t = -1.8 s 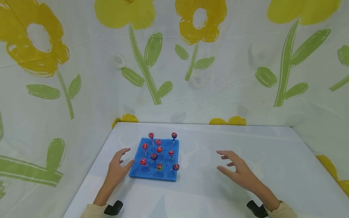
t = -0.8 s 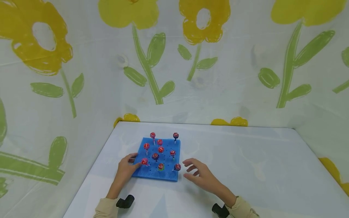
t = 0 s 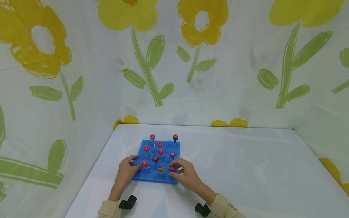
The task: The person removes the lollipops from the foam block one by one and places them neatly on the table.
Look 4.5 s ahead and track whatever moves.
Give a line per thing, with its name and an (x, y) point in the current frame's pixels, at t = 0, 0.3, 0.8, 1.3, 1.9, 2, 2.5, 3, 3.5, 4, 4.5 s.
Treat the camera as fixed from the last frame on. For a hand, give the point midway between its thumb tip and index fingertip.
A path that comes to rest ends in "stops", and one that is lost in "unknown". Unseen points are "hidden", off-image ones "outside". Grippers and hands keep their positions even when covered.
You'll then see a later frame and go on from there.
purple lollipop with white stick: (171, 169) (170, 167) (170, 167) (172, 162) (184, 147) (186, 145) (194, 137) (195, 135) (196, 136) (196, 138) (196, 140)
right hand: (168, 171) (166, 168) (166, 168) (169, 163) (181, 147) (183, 145) (190, 136) (193, 135) (193, 134) (193, 138) (193, 140)

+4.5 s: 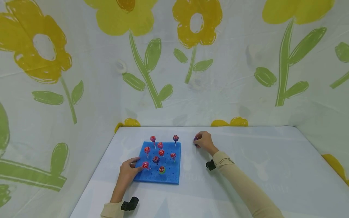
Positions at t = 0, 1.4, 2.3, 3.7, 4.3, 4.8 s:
right hand: (193, 141) (195, 134) (186, 135) (172, 141) (171, 140) (173, 136)

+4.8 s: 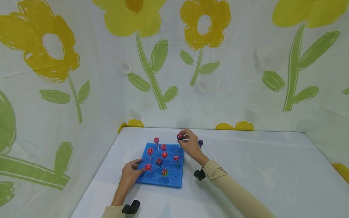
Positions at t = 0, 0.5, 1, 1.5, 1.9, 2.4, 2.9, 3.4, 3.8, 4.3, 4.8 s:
purple lollipop with white stick: (179, 137) (186, 133) (195, 131) (200, 131) (203, 131) (208, 133) (211, 136) (210, 138) (210, 141) stops
right hand: (177, 138) (184, 134) (192, 131) (198, 131) (201, 131) (206, 133) (209, 136) (209, 139) (209, 141) stops

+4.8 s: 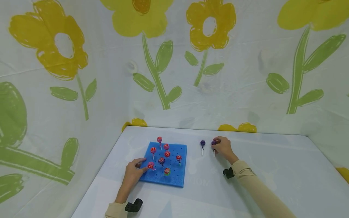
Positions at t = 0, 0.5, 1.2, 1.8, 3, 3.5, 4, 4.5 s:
right hand: (212, 144) (213, 143) (213, 138) (208, 138) (189, 152) (182, 158) (178, 160) (177, 160)

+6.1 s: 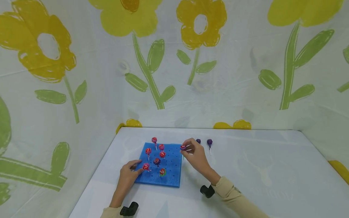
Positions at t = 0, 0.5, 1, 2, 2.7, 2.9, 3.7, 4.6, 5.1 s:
purple lollipop with green stick: (183, 147) (195, 141) (205, 138) (219, 137) (222, 137) (221, 138) (220, 140) stops
right hand: (180, 149) (193, 143) (203, 139) (217, 137) (221, 138) (221, 138) (219, 142) (221, 143) (219, 139)

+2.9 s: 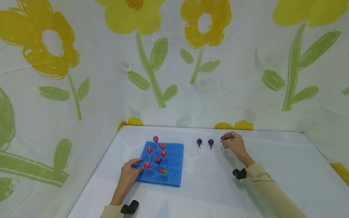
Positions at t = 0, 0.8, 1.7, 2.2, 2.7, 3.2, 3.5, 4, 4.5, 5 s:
right hand: (222, 138) (221, 142) (222, 143) (221, 139) (207, 138) (192, 142) (183, 146) (172, 157) (167, 166) (161, 172)

